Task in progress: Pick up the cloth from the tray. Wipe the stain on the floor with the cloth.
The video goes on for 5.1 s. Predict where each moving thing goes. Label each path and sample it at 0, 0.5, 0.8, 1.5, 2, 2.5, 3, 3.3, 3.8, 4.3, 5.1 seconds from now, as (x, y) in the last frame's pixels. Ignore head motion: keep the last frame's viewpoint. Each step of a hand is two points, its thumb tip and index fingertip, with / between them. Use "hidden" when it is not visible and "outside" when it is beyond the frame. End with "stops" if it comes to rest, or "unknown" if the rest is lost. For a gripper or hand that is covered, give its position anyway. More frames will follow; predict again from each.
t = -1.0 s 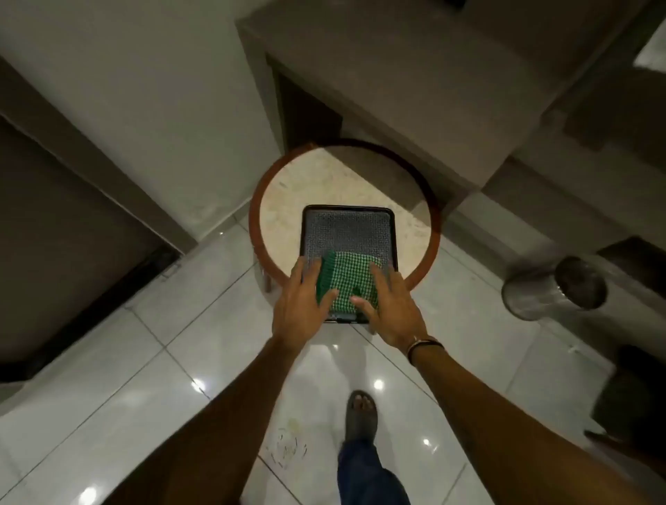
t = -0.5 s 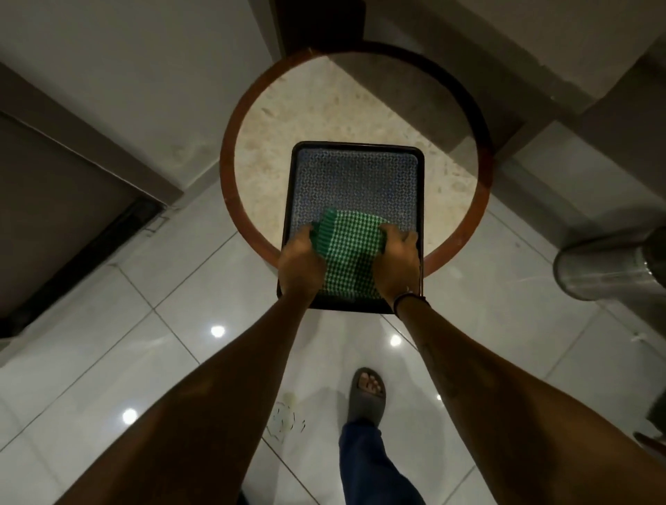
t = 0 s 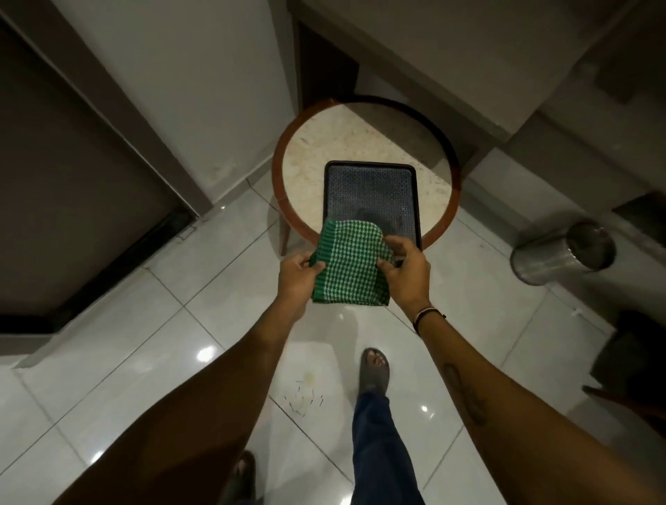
green checkered cloth: (352, 262) (253, 438) (251, 504) (293, 449) (308, 437) (316, 424) (323, 402) (311, 423) (316, 403) (315, 394) (296, 420)
left hand: (321, 267)/(321, 258) (209, 446)/(221, 431) outside (272, 449)/(271, 446) (267, 438)/(264, 415) (266, 422)/(261, 401) (261, 413)/(254, 394) (261, 408)/(255, 389) (254, 406)/(249, 386) stops
right hand: (382, 266)/(387, 243) (283, 452)/(299, 435) outside (309, 455)/(314, 441) (295, 435)/(309, 416) (306, 415)/(323, 404) (312, 395)/(329, 386) (300, 420)/(312, 403) (305, 399)/(318, 383) (303, 390)/(316, 375) (283, 426)/(286, 404)

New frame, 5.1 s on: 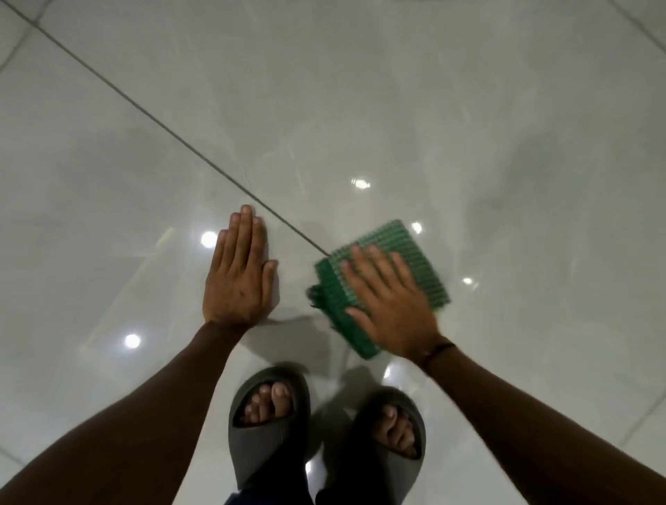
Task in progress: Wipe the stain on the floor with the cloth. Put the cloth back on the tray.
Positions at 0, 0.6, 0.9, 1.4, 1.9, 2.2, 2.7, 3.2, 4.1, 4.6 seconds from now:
green checkered cloth: (380, 287) (444, 305) (466, 202) (510, 252) (415, 238) (261, 219) (312, 171) (326, 270) hidden hidden
left hand: (269, 259)/(252, 218) (326, 271)/(315, 229) (326, 267)/(316, 227) (305, 261)/(287, 221) (243, 255)/(223, 215) (197, 269)/(166, 236) (218, 264)/(184, 232) (315, 268)/(304, 261) unknown
right hand: (349, 300)/(353, 253) (406, 312)/(421, 266) (434, 191)/(468, 156) (486, 221)/(533, 212) (374, 246)/(390, 198) (217, 245)/(224, 189) (262, 188)/(277, 138) (347, 260)/(359, 244) unknown

